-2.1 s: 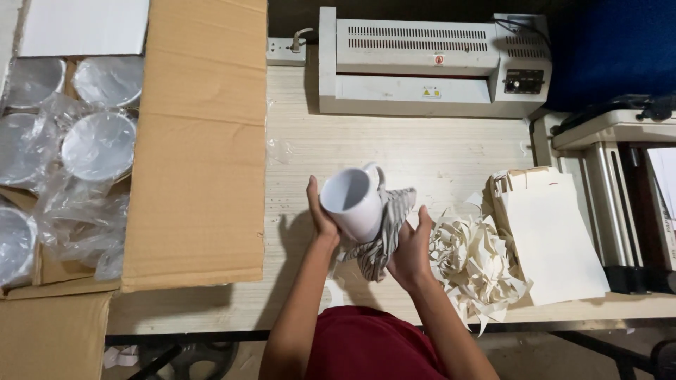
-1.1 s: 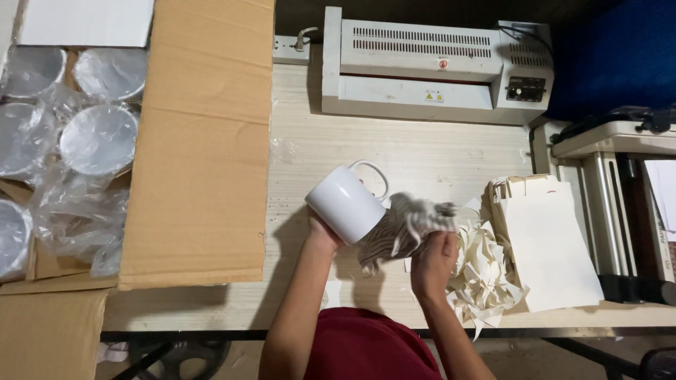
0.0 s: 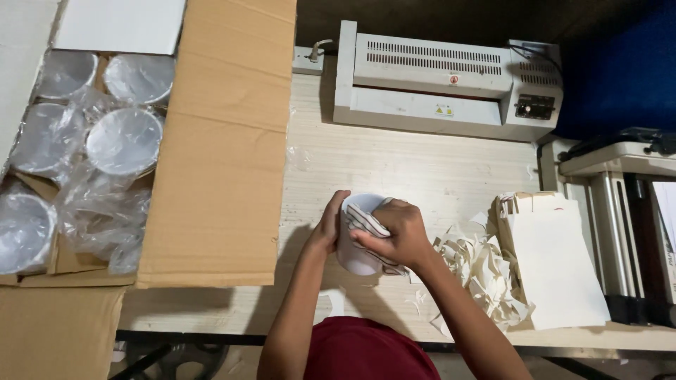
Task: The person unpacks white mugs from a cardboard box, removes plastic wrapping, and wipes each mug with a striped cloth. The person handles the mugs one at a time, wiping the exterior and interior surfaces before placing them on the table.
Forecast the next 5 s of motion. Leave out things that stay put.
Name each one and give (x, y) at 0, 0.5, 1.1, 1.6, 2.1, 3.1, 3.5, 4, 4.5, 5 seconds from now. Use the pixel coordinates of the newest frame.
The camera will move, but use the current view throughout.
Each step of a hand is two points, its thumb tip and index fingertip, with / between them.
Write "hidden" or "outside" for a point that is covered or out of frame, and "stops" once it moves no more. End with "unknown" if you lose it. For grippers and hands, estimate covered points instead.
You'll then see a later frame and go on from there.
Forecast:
white ceramic mug: (360, 234) (365, 210) (351, 212) (348, 206) (339, 201) (344, 199) (342, 200) (348, 206) (355, 226) (355, 216)
striped cloth: (372, 227) (381, 221) (381, 258) (345, 247) (403, 221) (373, 266) (373, 216) (378, 219) (399, 211) (391, 213)
left hand: (345, 191)/(370, 206) (335, 196)/(379, 204) (324, 187)/(350, 186) (317, 182)/(336, 184) (300, 185)/(331, 185) (311, 199)/(318, 171) (313, 201)/(315, 176) (306, 193)/(334, 185) (322, 202)/(367, 204) (324, 205)/(366, 208)
right hand: (353, 238)/(375, 233) (367, 227)/(373, 221) (347, 223)/(343, 204) (355, 262)/(338, 226) (437, 209)/(422, 195) (383, 219)/(374, 221) (379, 225)/(376, 213) (391, 220)/(386, 212) (404, 211)/(395, 200) (399, 214)/(395, 210)

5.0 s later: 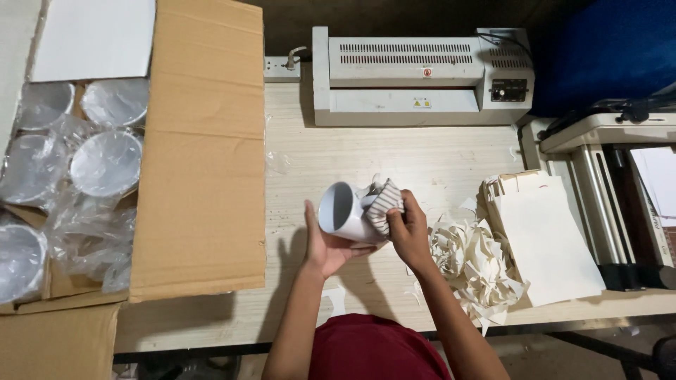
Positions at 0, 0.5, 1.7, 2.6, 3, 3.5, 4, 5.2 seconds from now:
white ceramic mug: (350, 212) (348, 210) (355, 206) (361, 212) (349, 206) (383, 203) (426, 170) (505, 132)
striped cloth: (383, 205) (387, 205) (400, 200) (397, 237) (419, 232) (417, 249) (414, 231) (448, 185)
left hand: (318, 204)/(359, 204) (309, 202)/(356, 201) (317, 200)/(347, 199) (338, 203)/(345, 194) (304, 198)/(347, 194) (371, 185)/(376, 176) (373, 187)/(371, 180) (336, 297)/(337, 287)
right hand: (391, 205)/(387, 201) (392, 204)/(383, 196) (403, 203)/(393, 196) (419, 210)/(408, 203) (445, 198)/(443, 191) (401, 214)/(401, 228) (438, 184)/(429, 202) (503, 134)/(487, 144)

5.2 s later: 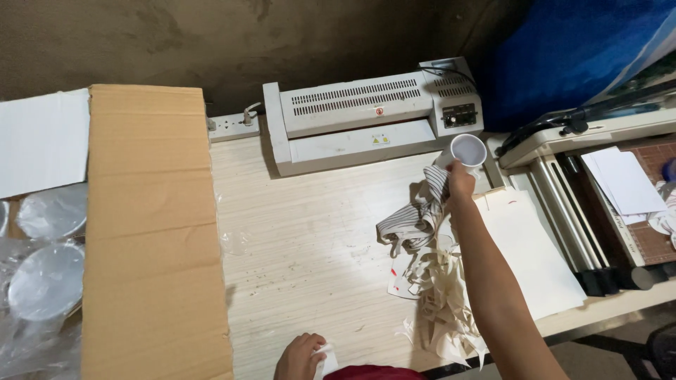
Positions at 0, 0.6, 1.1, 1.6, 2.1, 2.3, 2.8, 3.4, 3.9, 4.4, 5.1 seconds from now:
white ceramic mug: (462, 156) (456, 171) stops
striped cloth: (418, 214) (425, 275) outside (311, 368) (329, 364) (332, 366) (329, 365) (329, 364) (329, 365) (335, 363) outside
white ceramic mug: (47, 282) (47, 282) (47, 282) (47, 282) (47, 282) (47, 282) (41, 287) (53, 277) (32, 292) (13, 318) (13, 318)
clear plastic bag: (42, 280) (42, 280) (42, 280) (42, 280) (42, 280) (42, 280) (28, 277) (40, 266) (21, 283) (21, 301) (7, 304)
left hand: (322, 357)/(322, 345) (394, 285)/(387, 268) (402, 330)/(393, 291) outside outside (39, 341)/(20, 319) (72, 318)/(71, 293) (82, 318)/(82, 268) (61, 330)/(60, 281) outside outside
right hand: (460, 159)/(447, 169) (468, 217)/(447, 201) (405, 289)/(391, 284) (342, 304)/(343, 300) (343, 316)/(347, 310) (346, 316)/(351, 311) (344, 316)/(348, 313) (344, 315)/(348, 314) (345, 313)/(348, 313) (350, 315)/(354, 315) (314, 301)/(321, 284)

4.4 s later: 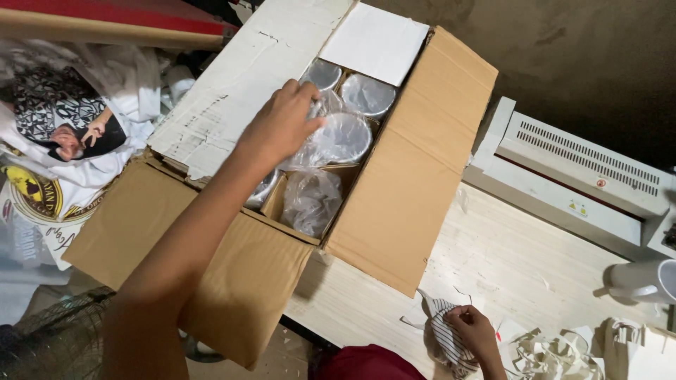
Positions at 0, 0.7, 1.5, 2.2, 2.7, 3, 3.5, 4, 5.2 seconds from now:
white ceramic mug: (342, 138) (342, 138) (335, 141) (334, 133) (336, 134) (336, 135) (338, 136) (338, 138) (349, 118)
clear plastic bag: (331, 133) (331, 129) (326, 124) (324, 113) (334, 110) (338, 113) (341, 111) (341, 110) (337, 94)
left hand: (322, 123)/(312, 99) (319, 92)/(318, 84) (307, 75)/(310, 74) (322, 95)/(310, 63) (329, 107)/(326, 89) (319, 111)/(323, 104) (315, 104)/(325, 97) (312, 104)/(327, 88) (298, 139)/(303, 112)
right hand: (452, 316)/(452, 318) (460, 277)/(470, 269) (361, 144)/(375, 121) (364, 126)/(371, 117) (362, 124)/(372, 109) (361, 123)/(373, 100) (356, 115)/(371, 115) (357, 118)/(365, 115) (383, 101)/(402, 115)

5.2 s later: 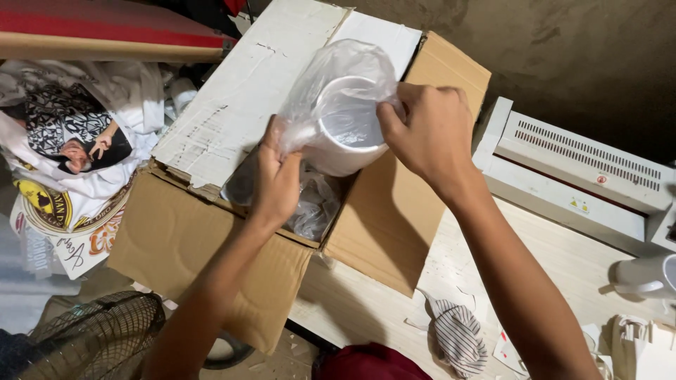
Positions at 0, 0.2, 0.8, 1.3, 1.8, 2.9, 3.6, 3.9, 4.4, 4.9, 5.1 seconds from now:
striped cloth: (458, 337) (458, 337) (458, 337) (458, 337) (458, 337) (458, 337) (458, 337) (466, 337) (512, 379) stops
white ceramic mug: (350, 122) (357, 129) (436, 183) (483, 219) (516, 246) (517, 292) (494, 275) (486, 270) (485, 274) stops
clear plastic bag: (338, 100) (339, 94) (416, 149) (476, 188) (518, 217) (507, 270) (481, 262) (483, 265) (482, 269) (472, 273) (470, 279)
left hand: (301, 143)/(305, 118) (299, 149)/(284, 114) (380, 208)/(355, 152) (437, 243)/(436, 196) (524, 316)/(518, 296) (498, 269)/(483, 283) (458, 253)/(467, 258) (456, 252)/(450, 272) (469, 263)/(451, 279) (463, 267)/(447, 281) (464, 266)/(450, 279)
right hand: (383, 106)/(401, 120) (382, 115)/(387, 109) (405, 238)/(406, 187) (436, 251)/(460, 204) (483, 266)/(505, 241) (494, 333)/(520, 275) (525, 303)/(495, 283) (448, 346)/(458, 316) (526, 311)/(524, 295) (508, 292)/(496, 284) (504, 294)/(492, 288)

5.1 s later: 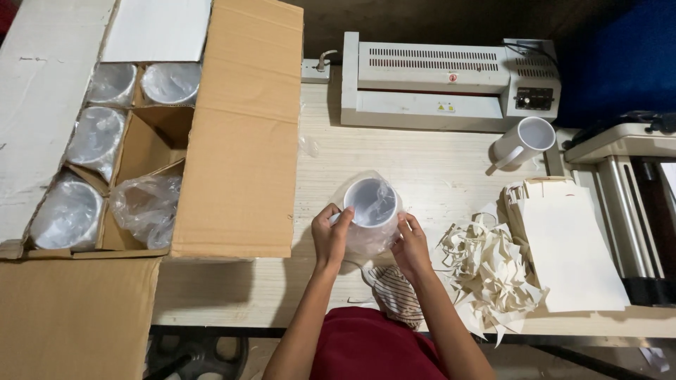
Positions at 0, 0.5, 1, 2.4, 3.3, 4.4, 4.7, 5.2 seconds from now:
clear plastic bag: (367, 216) (369, 230) (369, 240) (346, 262) (343, 265) (340, 273) (356, 265) (270, 190)
left hand: (350, 208)/(344, 225) (344, 210)/(339, 225) (351, 212)/(346, 227) (363, 212)/(357, 224) (364, 216)/(356, 224) (339, 268)/(316, 233) (348, 268)/(344, 237) (246, 258)/(262, 244)
right hand: (403, 216)/(394, 215) (404, 224)/(398, 222) (399, 211)/(390, 198) (337, 275)/(330, 275) (339, 274)/(333, 274) (352, 254)/(349, 255) (365, 240)/(360, 239) (427, 225)/(420, 223)

